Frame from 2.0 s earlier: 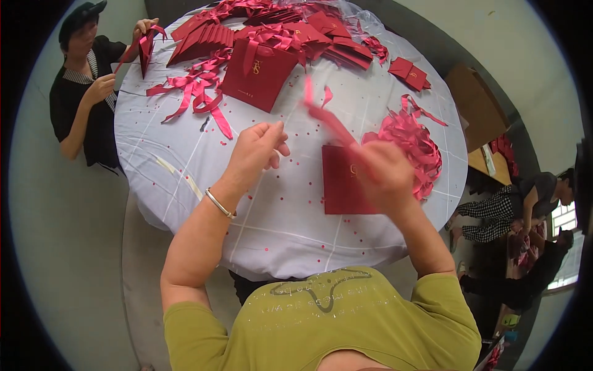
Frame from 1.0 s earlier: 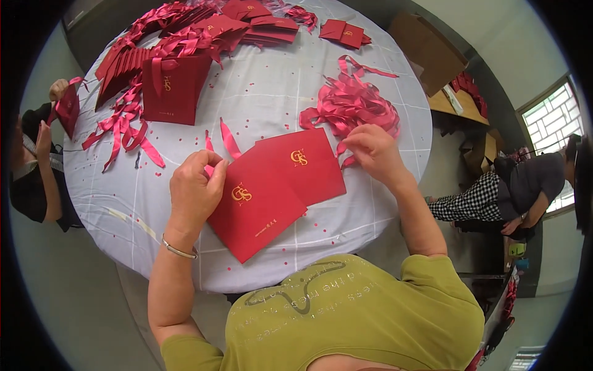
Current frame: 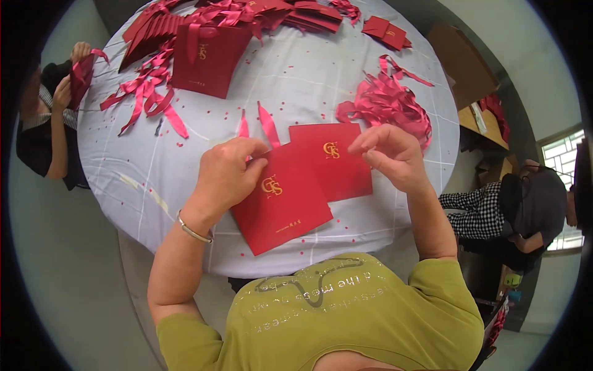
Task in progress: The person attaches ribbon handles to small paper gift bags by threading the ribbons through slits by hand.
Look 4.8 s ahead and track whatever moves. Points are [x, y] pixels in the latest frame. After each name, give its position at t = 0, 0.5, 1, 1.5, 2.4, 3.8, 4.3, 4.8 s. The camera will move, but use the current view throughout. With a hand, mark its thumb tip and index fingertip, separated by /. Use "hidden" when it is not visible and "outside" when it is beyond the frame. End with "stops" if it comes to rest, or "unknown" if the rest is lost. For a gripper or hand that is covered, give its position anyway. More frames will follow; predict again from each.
red paper gift bag with gold logo: [278, 198] [277, 217] [276, 221] [276, 221] [277, 224] [287, 222] stops
pink satin ribbon: [369, 153] [363, 158] [367, 155] [367, 155] [361, 156] [307, 182] stops
left hand: [259, 159]/[260, 148] [262, 181]/[261, 172] [269, 187]/[271, 184] [272, 187]/[274, 184] [275, 185]/[276, 182] [292, 190]/[277, 187] stops
right hand: [363, 159]/[363, 150] [297, 188]/[292, 181] [299, 183]/[295, 176] [297, 184]/[296, 179] [292, 186]/[295, 181] [274, 117]/[277, 109] stops

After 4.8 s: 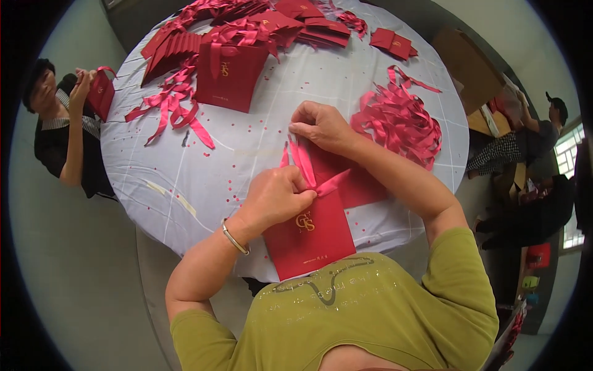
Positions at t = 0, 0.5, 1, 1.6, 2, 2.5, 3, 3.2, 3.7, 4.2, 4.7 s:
pink satin ribbon: [324, 187] [333, 183] [337, 177] [309, 174] [310, 174] [306, 173] [307, 170] [305, 170] [311, 168] [324, 212] [336, 221]
left hand: [310, 194]/[296, 193] [305, 192]/[292, 191] [303, 188]/[291, 187] [290, 195]/[298, 194] [274, 200]/[284, 198] [276, 200]/[281, 200] [278, 199]/[282, 200] [279, 198]/[283, 199] [276, 198]/[282, 200] [284, 206]/[282, 202] [284, 218]/[290, 206]
right hand: [292, 128]/[295, 124] [358, 181]/[359, 172] [395, 186]/[374, 160] [319, 189]/[314, 182] [321, 187]/[317, 181] [309, 194]/[306, 187] [296, 208]/[296, 201] [292, 206]/[295, 201] [295, 210]/[295, 206] [291, 196]/[292, 190] [291, 201]/[279, 200]

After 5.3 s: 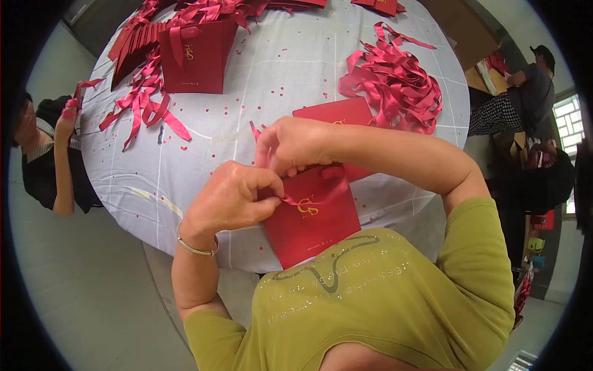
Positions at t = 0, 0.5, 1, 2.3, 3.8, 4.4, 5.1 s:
red paper gift bag with gold logo: [309, 213] [310, 210] [309, 210] [189, 61] stops
red paper gift bag with gold logo: [337, 125] [337, 125] [337, 125] [337, 125] [344, 162] [350, 173] [332, 183]
pink satin ribbon: [324, 196] [300, 180] [297, 180] [185, 35] stops
left hand: [272, 201]/[275, 197] [271, 195]/[268, 179] [272, 189]/[269, 183] [198, 106]/[193, 105] [322, 141]/[322, 126] [326, 156]/[325, 138] [314, 149]/[314, 138]
right hand: [274, 179]/[264, 169] [263, 106]/[257, 103] [324, 143]/[328, 141] [204, 32]/[214, 31] [339, 142]/[338, 120] [347, 158]/[341, 127] [359, 162]/[358, 146]

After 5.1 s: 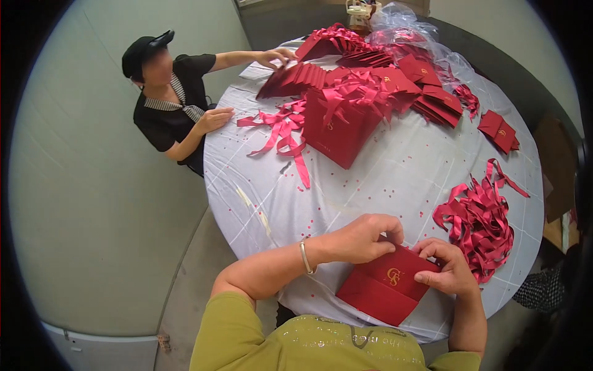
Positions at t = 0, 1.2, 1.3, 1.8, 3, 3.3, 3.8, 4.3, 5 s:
red paper gift bag with gold logo: [387, 282] [376, 290] [375, 290] [369, 281] [368, 289] [369, 290] [369, 292] [369, 294] [372, 296]
pink satin ribbon: hidden [460, 227] [462, 225] [472, 230] [413, 301] [412, 304] [410, 305] [402, 294] [416, 291]
left hand: [391, 251]/[396, 242] [384, 265]/[381, 259] [383, 262]/[379, 257] [382, 249]/[383, 248] [384, 260]/[389, 265] [383, 260]/[390, 265] [384, 260]/[389, 261] [391, 268]/[388, 260] [391, 278]/[390, 263]
right hand: [415, 277]/[422, 265] [464, 225]/[468, 221] [466, 221]/[470, 217] [488, 218]/[484, 202] [405, 270]/[406, 263] [401, 273]/[402, 268] [394, 268]/[398, 266] [403, 256]/[401, 255] [396, 238]/[396, 233]

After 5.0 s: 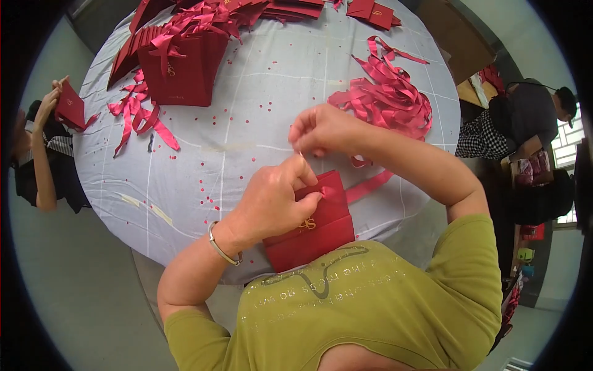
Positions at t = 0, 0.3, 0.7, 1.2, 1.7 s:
pink satin ribbon: [352, 193] [338, 188] [337, 188] [322, 185] [326, 173]
left hand: [315, 194]/[304, 180] [311, 191]/[302, 178] [311, 188]/[299, 180] [306, 184]/[307, 167] [303, 178]/[308, 170]
right hand: [296, 150]/[294, 145] [292, 113]/[291, 108] [294, 112]/[294, 110] [338, 182]/[341, 169] [344, 182]/[349, 174]

